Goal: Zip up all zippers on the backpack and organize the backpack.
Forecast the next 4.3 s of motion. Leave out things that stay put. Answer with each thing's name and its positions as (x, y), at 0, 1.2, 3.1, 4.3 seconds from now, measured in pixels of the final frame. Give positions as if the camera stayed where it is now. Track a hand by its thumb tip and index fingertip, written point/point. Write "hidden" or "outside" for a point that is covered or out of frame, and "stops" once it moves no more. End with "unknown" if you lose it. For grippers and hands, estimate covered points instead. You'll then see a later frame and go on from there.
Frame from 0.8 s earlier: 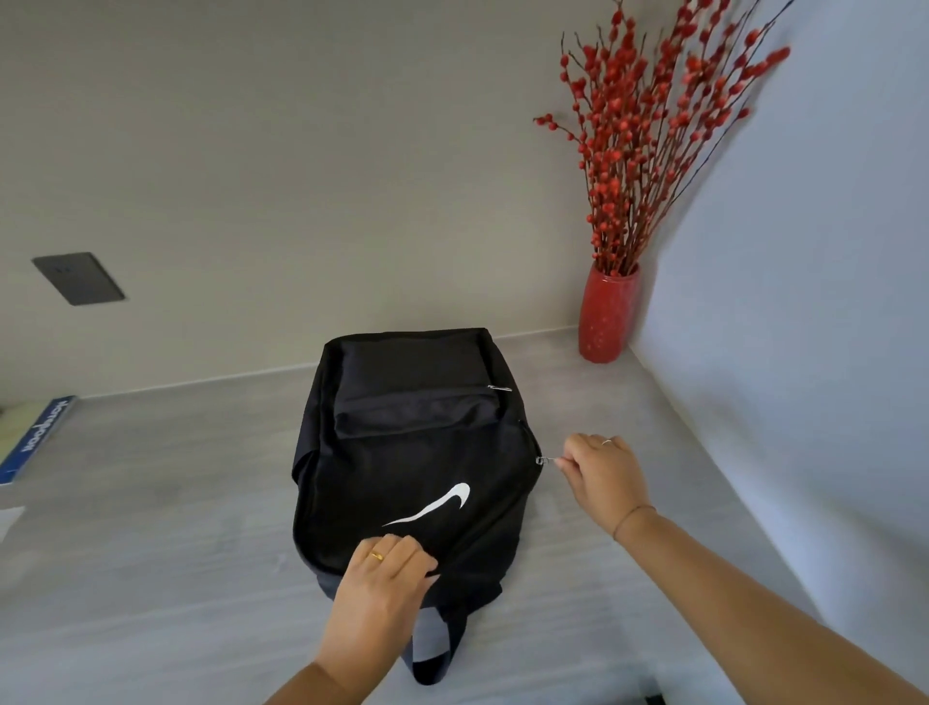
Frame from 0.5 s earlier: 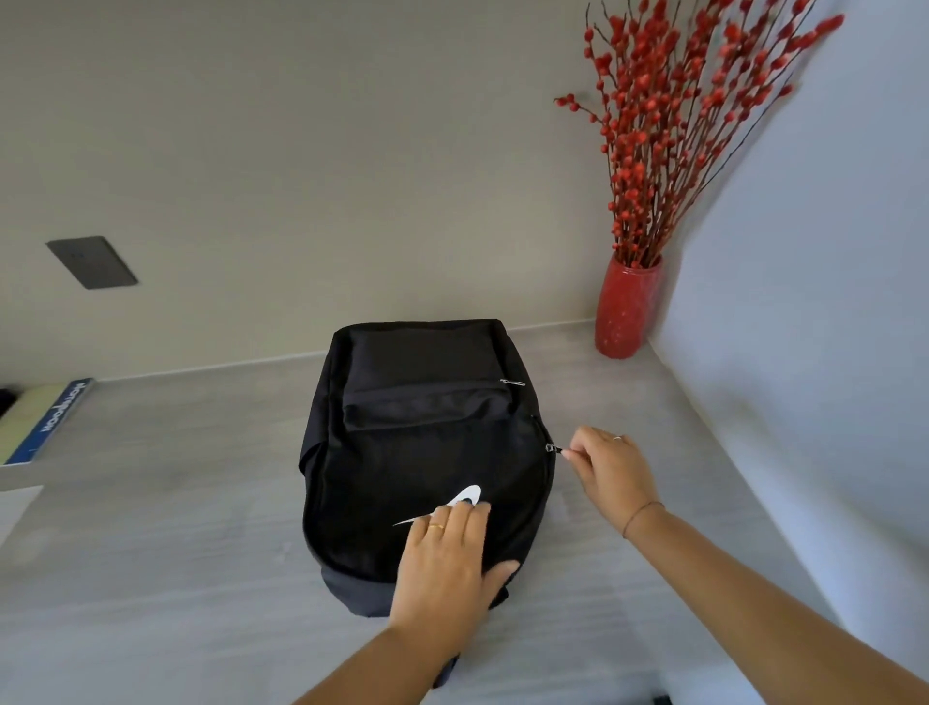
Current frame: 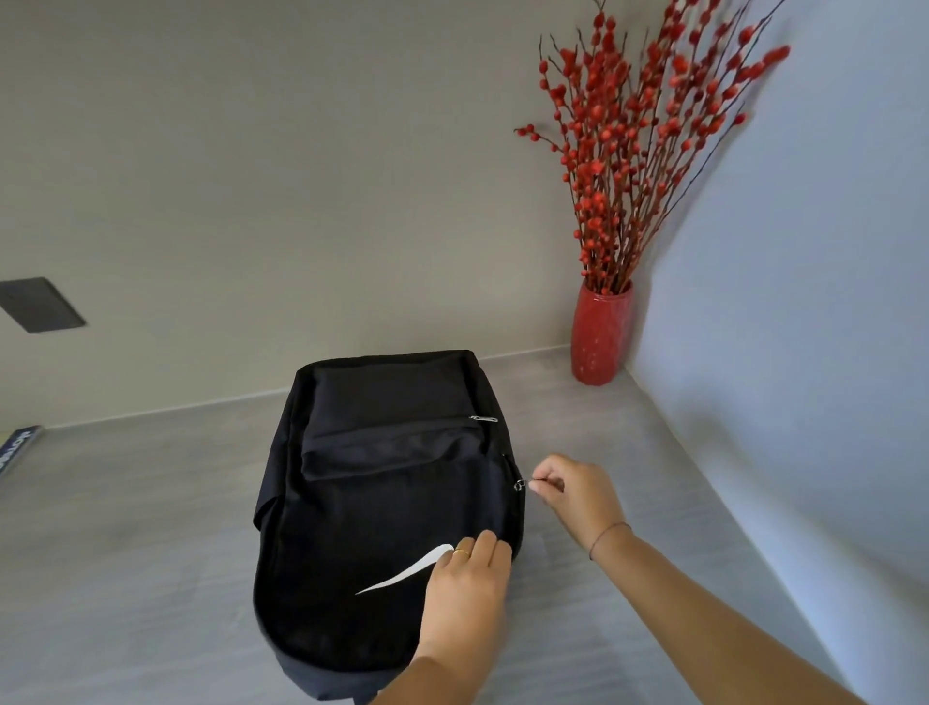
black Nike backpack: (389, 509) (315, 465) (179, 451) (199, 395)
left hand: (487, 625)/(499, 599) (209, 426)/(203, 419) (142, 538)/(138, 491) (132, 459)/(101, 401)
right hand: (532, 481)/(534, 484) (432, 411)/(421, 421) (146, 444)/(165, 455) (282, 377)/(284, 367)

